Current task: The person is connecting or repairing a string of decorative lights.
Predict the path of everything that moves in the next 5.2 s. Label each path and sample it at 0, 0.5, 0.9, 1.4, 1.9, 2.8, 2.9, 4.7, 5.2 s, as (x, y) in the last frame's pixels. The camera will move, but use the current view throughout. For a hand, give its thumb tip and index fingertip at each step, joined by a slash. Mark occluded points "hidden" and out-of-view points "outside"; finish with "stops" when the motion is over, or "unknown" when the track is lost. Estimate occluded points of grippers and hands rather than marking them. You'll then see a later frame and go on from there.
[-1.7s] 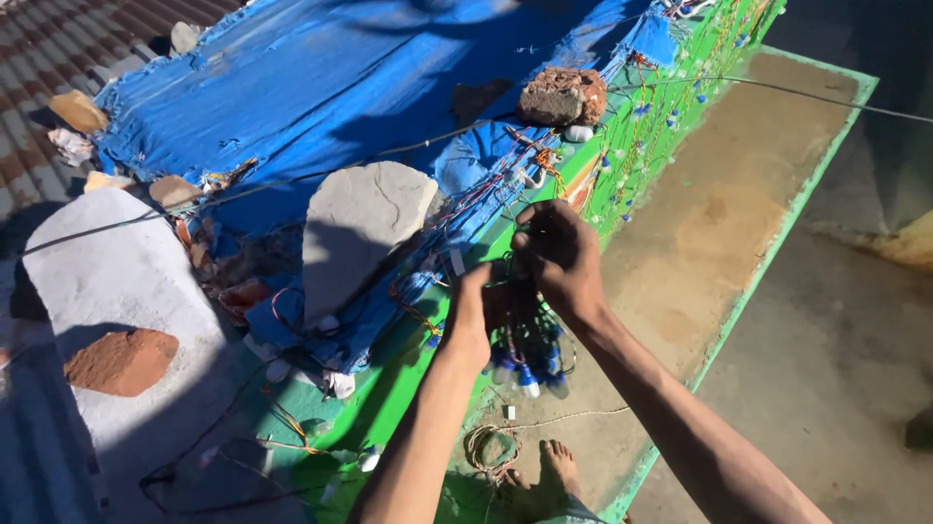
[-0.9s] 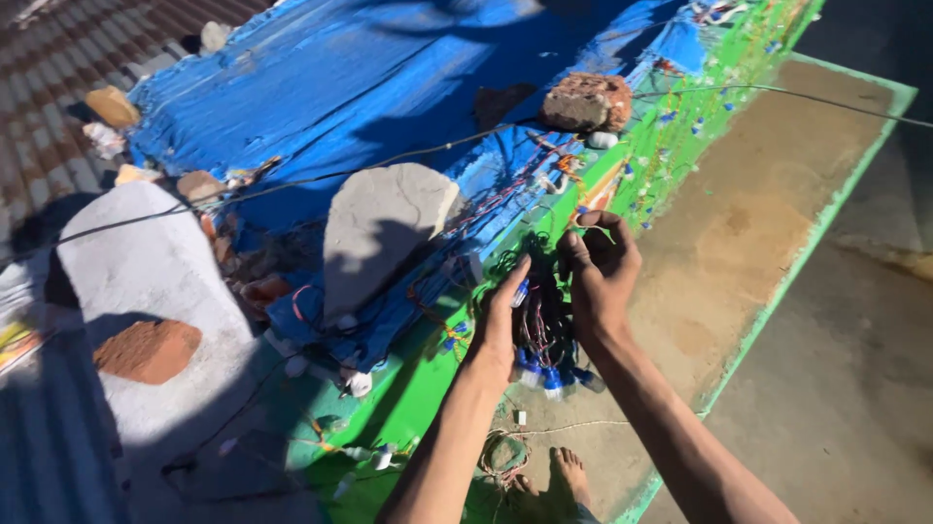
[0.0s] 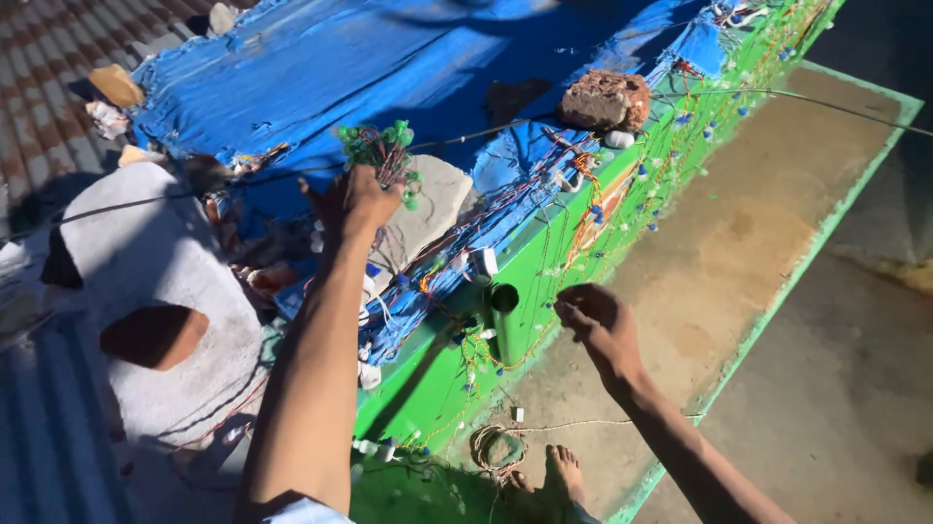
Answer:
bundle of blue and green string lights: (375, 189) (384, 211) (395, 213) (369, 229) stops
small white light controller box: (485, 262) (485, 262) (485, 262) (485, 262) (485, 262) (508, 312) (512, 310) (477, 297) (481, 288)
left hand: (398, 182)/(370, 169) (421, 239)/(389, 192) (412, 223)/(395, 194) (540, 421)/(535, 410) (447, 277)/(432, 261) (489, 285)/(478, 267) (483, 287)/(468, 275) (467, 274)/(474, 283) (477, 271)/(472, 280)
right hand: (563, 305)/(561, 301) (569, 349)/(565, 343) (569, 334)/(567, 326) (606, 356)/(601, 352) (566, 338)/(564, 330) (510, 294)/(504, 299) (518, 296)/(509, 302) unknown

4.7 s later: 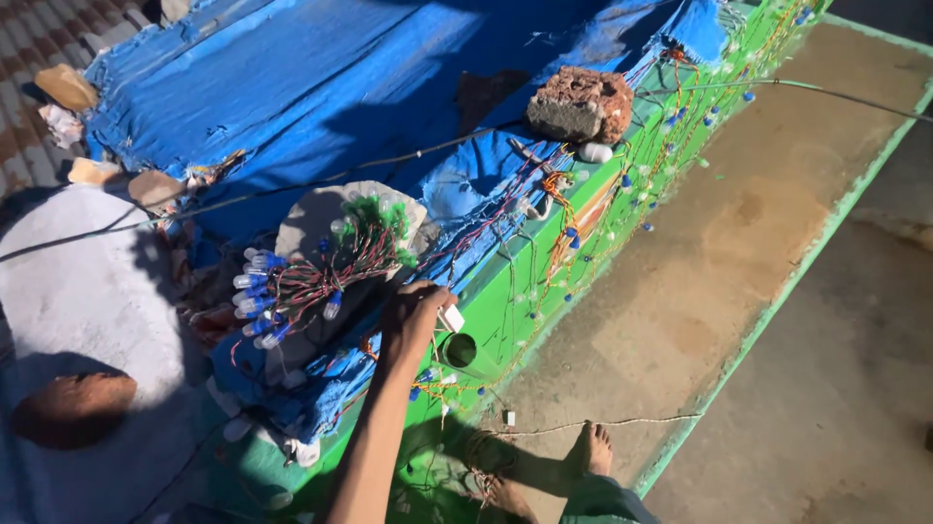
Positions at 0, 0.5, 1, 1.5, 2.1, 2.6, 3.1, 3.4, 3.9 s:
red-handled pliers: hidden hidden (500, 311) (486, 311) (479, 296) (497, 306) (448, 338) (445, 323) (463, 327)
small white light controller box: (452, 317) (456, 309) (426, 300) (419, 307) (412, 315) (378, 327) (385, 333) (387, 333) (395, 342)
left hand: (442, 289)/(450, 297) (453, 286)/(448, 296) (424, 265)/(425, 284) (419, 273)/(420, 292) (420, 284)/(409, 303) (370, 303)/(381, 309) (379, 309)/(394, 323) (383, 313)/(398, 328) (387, 326)/(400, 340)

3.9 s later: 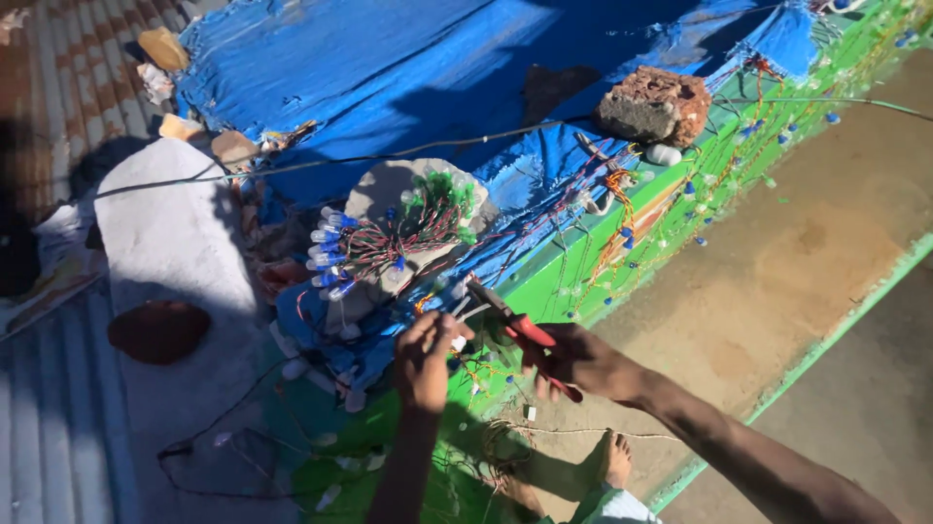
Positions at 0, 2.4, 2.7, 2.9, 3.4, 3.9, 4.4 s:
small white light controller box: (458, 342) (488, 342) (489, 349) (504, 350) (500, 349) (486, 351) (485, 351)
left hand: (445, 318)/(456, 333) (446, 274)/(464, 262) (457, 274)/(464, 266) (465, 271)/(470, 266) (464, 264)/(470, 258) (462, 272)/(465, 255) (461, 274)/(458, 260)

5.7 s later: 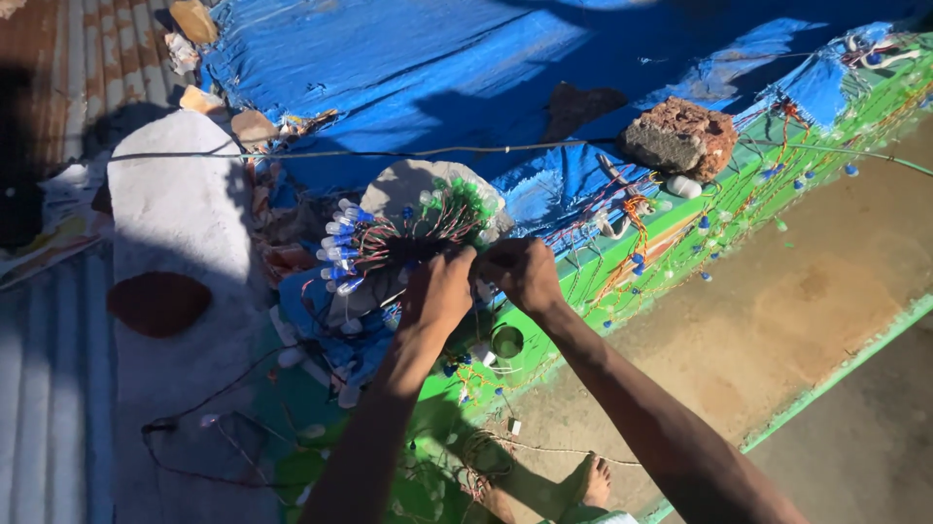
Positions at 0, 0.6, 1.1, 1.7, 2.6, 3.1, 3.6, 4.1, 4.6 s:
small white light controller box: (484, 354) (482, 349) (480, 364) (490, 366) (472, 338) (478, 312) (472, 319) hidden hidden
left hand: (463, 273)/(468, 254) (462, 274)/(455, 271) (457, 279)/(468, 260) (469, 290)/(460, 289) (469, 297)/(470, 290) (466, 279)/(466, 279) (471, 277)/(468, 278) (478, 284)/(472, 280) (482, 301)/(472, 293)
right hand: (484, 266)/(486, 260) (491, 263)/(486, 259) (490, 272)/(485, 265) (494, 287)/(493, 276) (506, 281)/(504, 272) (501, 285)/(494, 275) (462, 328)/(490, 315) (492, 291)/(484, 288) (493, 279)/(524, 261)

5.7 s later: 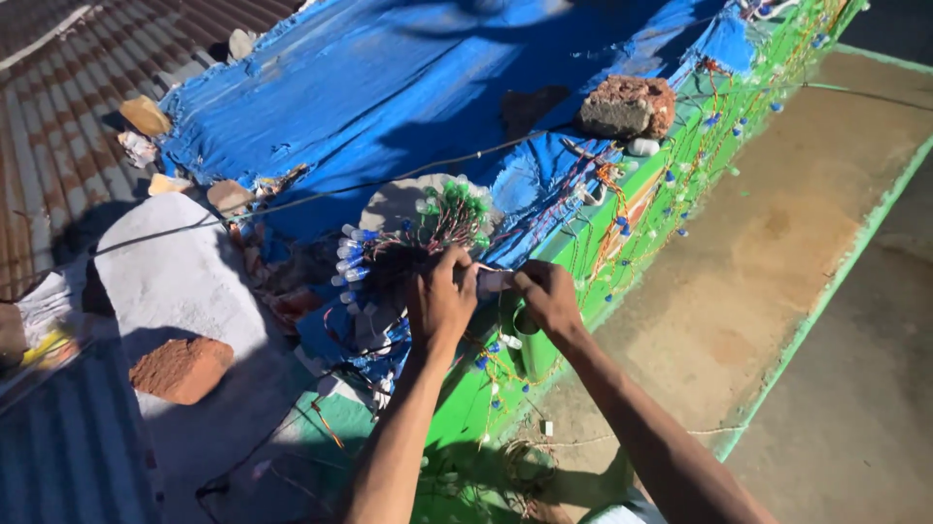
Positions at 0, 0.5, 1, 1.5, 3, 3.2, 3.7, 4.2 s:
small white light controller box: (493, 281) (490, 289) (483, 311) (475, 305) (468, 280) (472, 278) (479, 272) (475, 281)
light string wire with white plug: hidden hidden (498, 344) (483, 334) (511, 331) (509, 329) (504, 319) (540, 296)
left hand: (479, 266)/(468, 263) (487, 281)/(483, 284) (471, 285)/(468, 297) (452, 290)/(447, 295) (448, 278)/(448, 260) (455, 276)/(453, 263) (456, 281)/(463, 256) (481, 328)/(471, 302)
right hand: (520, 277)/(515, 286) (529, 282)/(539, 269) (494, 305)/(489, 320) (481, 294)/(478, 310) (589, 363)/(584, 382) (581, 361)/(572, 382) (574, 368)/(575, 390) (556, 287)/(533, 296)

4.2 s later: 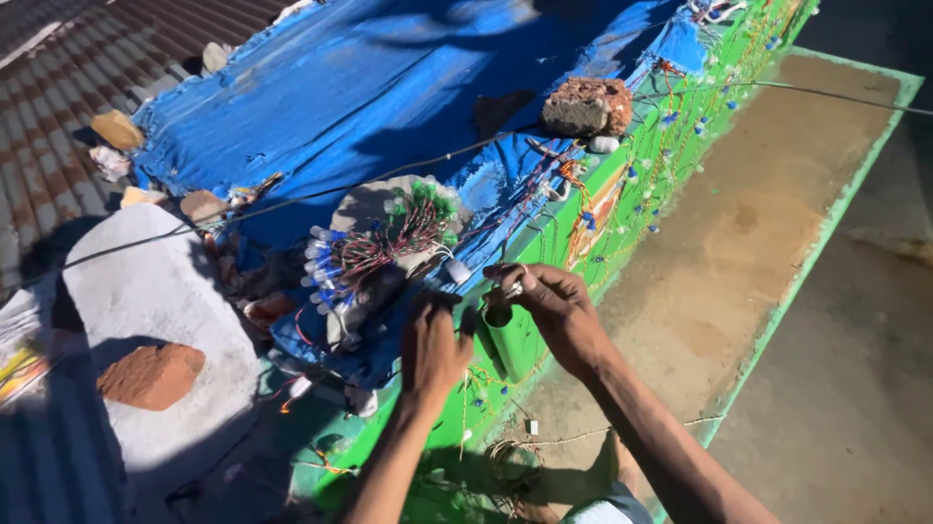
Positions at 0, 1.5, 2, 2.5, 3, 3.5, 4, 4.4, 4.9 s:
light string wire with white plug: (513, 288) (484, 324) (479, 320) (558, 295) (595, 248) (510, 330) (528, 393) (481, 391) (450, 439)
left hand: (462, 325)/(452, 300) (476, 321)/(454, 297) (468, 305)/(473, 318) (464, 312)/(451, 294) (500, 391)/(499, 385) (507, 359)/(503, 339) (524, 379)/(512, 361) (488, 398)/(474, 385) (455, 434)/(456, 440)
right hand: (527, 279)/(506, 288) (486, 306)/(464, 293) (477, 339)/(482, 312) (547, 328)/(534, 329) (577, 286)/(563, 289) (520, 329)/(513, 322) (520, 357)/(514, 374) (517, 391)/(513, 392) (514, 377)/(503, 361)

